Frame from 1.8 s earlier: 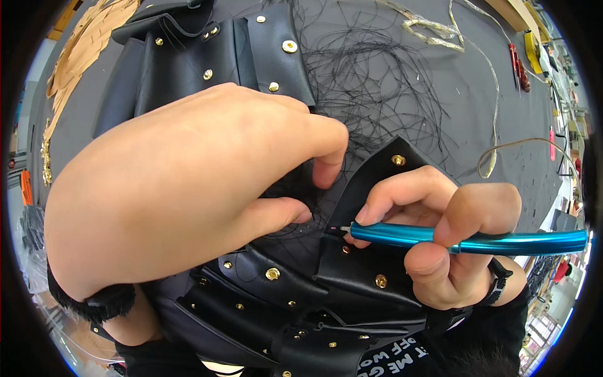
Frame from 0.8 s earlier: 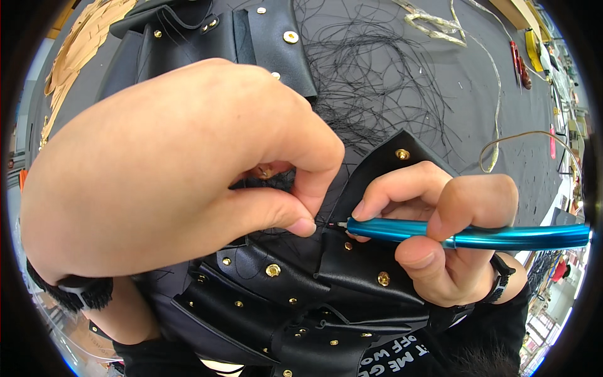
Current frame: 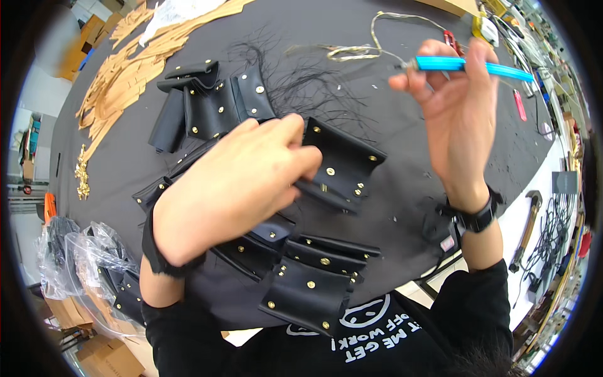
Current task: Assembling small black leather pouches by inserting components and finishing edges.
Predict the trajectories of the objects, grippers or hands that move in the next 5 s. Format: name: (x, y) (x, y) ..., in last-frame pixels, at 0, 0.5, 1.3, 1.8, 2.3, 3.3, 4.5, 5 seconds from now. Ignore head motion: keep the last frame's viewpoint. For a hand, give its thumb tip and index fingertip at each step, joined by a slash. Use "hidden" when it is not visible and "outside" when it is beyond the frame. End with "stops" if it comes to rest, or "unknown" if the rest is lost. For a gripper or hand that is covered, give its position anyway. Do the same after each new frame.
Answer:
blue thread-burning pen: (466, 66) (468, 47) (458, 49) (470, 49) (483, 50) (397, 72) (375, 78) (375, 78)
black leather pouch with gold snaps: (337, 170) (331, 287) (312, 281) stops
black leather pouch with gold snaps: (256, 243) (256, 243) (238, 217) (317, 154) (338, 151) (370, 164) stops
left hand: (283, 194)/(303, 169) (271, 344)/(277, 345) (214, 251)/(202, 236) (307, 116)/(303, 129) (360, 128)/(373, 100) (315, 132)/(305, 122) (311, 98)/(305, 104) (312, 113)/(307, 117)
right hand: (484, 51)/(458, 49) (467, 29)/(454, 32) (455, 30)/(445, 37) (469, 29)/(458, 37) (487, 32)/(473, 38) (384, 56)/(385, 61) (366, 70)/(367, 71) (365, 69)/(366, 72)

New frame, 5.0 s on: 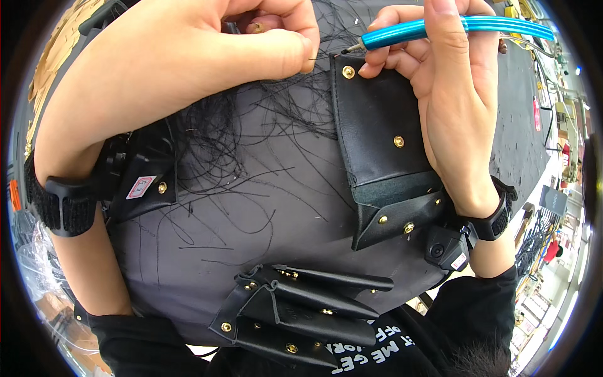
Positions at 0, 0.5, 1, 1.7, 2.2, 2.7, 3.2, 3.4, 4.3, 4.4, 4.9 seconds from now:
blue thread-burning pen: (450, 25) (451, 25) (470, 40) (440, 56) (436, 59) (430, 60) (430, 62) (431, 62) hidden hidden (547, 81)
black leather pouch with gold snaps: (391, 151) (392, 151) (381, 143) (355, 119) (352, 120) (352, 120) (353, 122) (352, 121) (429, 14) hidden (385, 85)
left hand: (317, 51)/(301, 58) (294, 55)/(277, 62) (331, 52)/(313, 40) (280, 116)/(279, 103) (271, 99)/(266, 92) (300, 99)/(289, 94) (293, 99)/(282, 95) (281, 95)/(270, 90) outside unknown
right hand: (442, 3)/(430, 9) (444, 4)/(431, 13) (491, 4)/(461, 4) (432, 26)/(412, 22) (436, 23)/(416, 15) (421, 37)/(405, 21) stops

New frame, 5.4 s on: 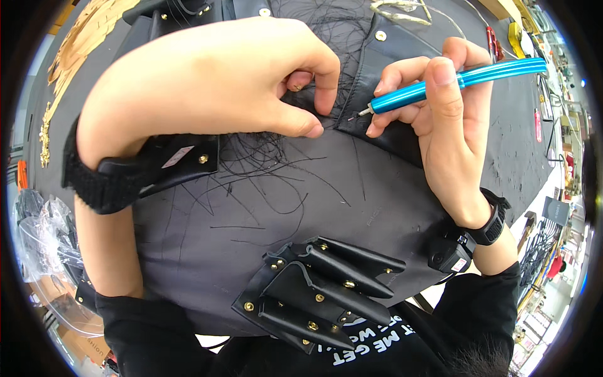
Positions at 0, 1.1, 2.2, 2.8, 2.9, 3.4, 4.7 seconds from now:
blue thread-burning pen: (452, 82) (434, 93) (439, 81) (437, 77) (436, 77) hidden (466, 63)
black leather pouch with gold snaps: (388, 99) (381, 109) (378, 95) (382, 88) (381, 88) hidden (420, 131)
pile of black thread scraps: (264, 146) (264, 146) (281, 78) (282, 72) (290, 72) (276, 75) (276, 75)
left hand: (302, 127)/(304, 96) (337, 132)/(334, 92) (254, 108)/(241, 54) (229, 194)/(243, 143) (237, 162)/(241, 113) (224, 206)/(235, 156) (351, 100)/(357, 87)
right hand: (446, 61)/(431, 50) (430, 84)/(424, 67) (443, 43)/(422, 48) (441, 41)/(420, 55) (439, 41)/(419, 55) unknown

